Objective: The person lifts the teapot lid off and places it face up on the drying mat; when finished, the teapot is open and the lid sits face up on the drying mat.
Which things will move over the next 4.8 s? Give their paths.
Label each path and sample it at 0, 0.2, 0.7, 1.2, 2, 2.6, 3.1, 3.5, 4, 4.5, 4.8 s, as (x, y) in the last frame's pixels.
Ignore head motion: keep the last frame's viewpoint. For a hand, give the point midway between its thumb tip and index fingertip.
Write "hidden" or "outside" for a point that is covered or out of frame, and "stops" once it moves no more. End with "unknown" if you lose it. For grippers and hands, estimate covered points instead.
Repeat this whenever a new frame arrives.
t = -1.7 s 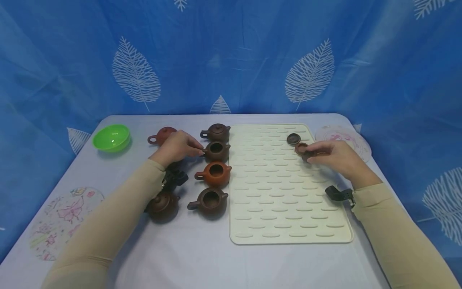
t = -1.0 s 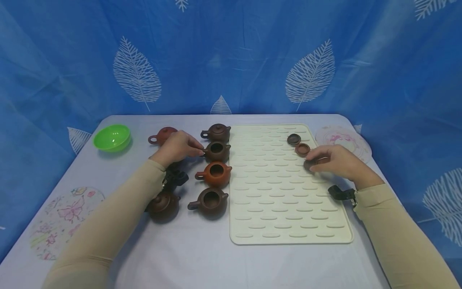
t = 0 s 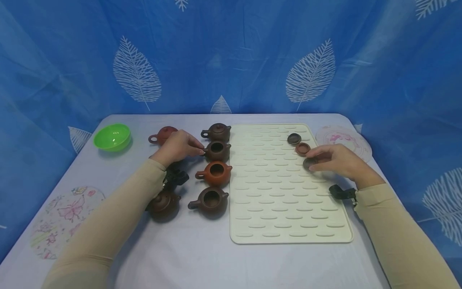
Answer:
left hand: (203, 151) (203, 152) (203, 152) (203, 152) (204, 151) (203, 133) (205, 127) (211, 128) (207, 133) stops
right hand: (311, 162) (311, 161) (315, 158) (318, 155) (299, 146) (274, 139) (249, 133) (237, 129) (229, 125) (219, 125) (217, 126)

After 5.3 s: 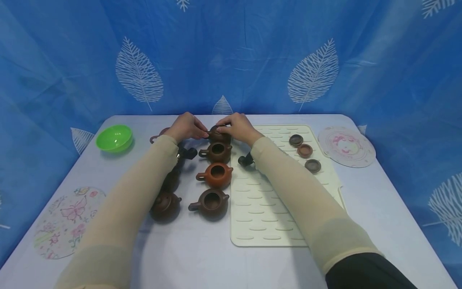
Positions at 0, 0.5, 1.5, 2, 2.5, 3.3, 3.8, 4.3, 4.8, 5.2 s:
small dark brown teapot lid: (217, 129) (217, 128) (243, 124) (271, 127) (287, 135) (288, 149) (288, 155) (288, 155) (292, 153) (292, 153)
right hand: (217, 127) (219, 124) (245, 121) (270, 126) (286, 134) (288, 149) (289, 154) (290, 153) (294, 146) (295, 144)

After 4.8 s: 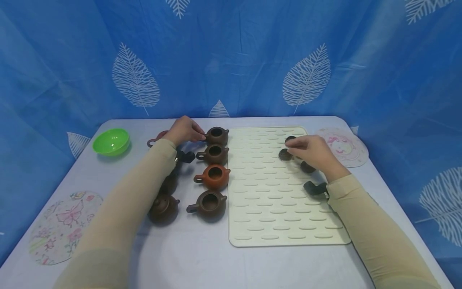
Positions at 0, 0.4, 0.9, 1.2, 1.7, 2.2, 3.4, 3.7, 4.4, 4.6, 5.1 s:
left hand: (205, 137) (205, 137) (205, 137) (205, 137) (199, 129) (189, 128) (149, 193) (149, 202) (146, 210) stops
right hand: (290, 147) (291, 146) (290, 146) (290, 146) (290, 146) (290, 146) (252, 144) (229, 150) (177, 182) (166, 195) (155, 205)

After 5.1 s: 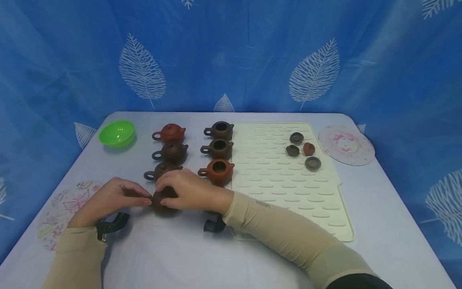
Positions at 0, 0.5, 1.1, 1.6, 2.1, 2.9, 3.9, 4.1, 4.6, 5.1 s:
wide brown teapot lid: (164, 196) (163, 197) (163, 197) (163, 197) (162, 196) (167, 178) (233, 139) (245, 139) (272, 143) (283, 158)
right hand: (159, 197) (157, 197) (158, 195) (157, 196) (156, 194) (166, 174) (234, 139) (246, 140) (270, 144) (281, 160)

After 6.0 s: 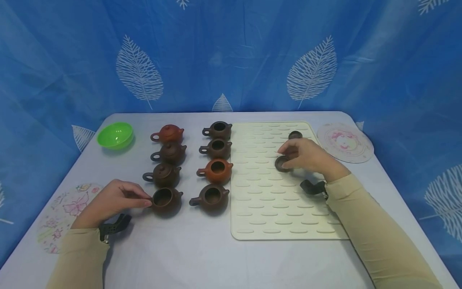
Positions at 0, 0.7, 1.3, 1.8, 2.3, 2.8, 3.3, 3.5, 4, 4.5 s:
left hand: (151, 203) (150, 203) (142, 172) (148, 171) (150, 175) stops
right hand: (283, 160) (283, 155) (281, 152) (275, 150) (247, 148) (199, 154) (166, 165) (161, 168) (156, 170) (157, 171)

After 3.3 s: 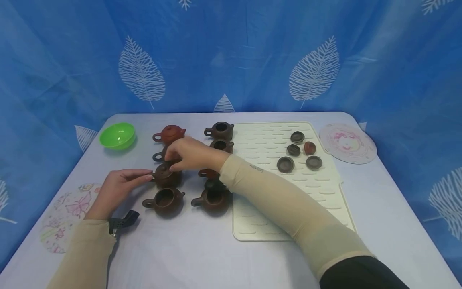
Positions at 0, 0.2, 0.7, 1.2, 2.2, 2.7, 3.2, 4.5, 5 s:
brown teapot lid: (165, 171) (164, 171) (164, 171) (164, 169) (169, 158) (209, 140) (243, 140) (274, 148) (273, 152)
right hand: (169, 165) (163, 169) (159, 171) (159, 171) (165, 156) (205, 137) (244, 140) (272, 151) (270, 149)

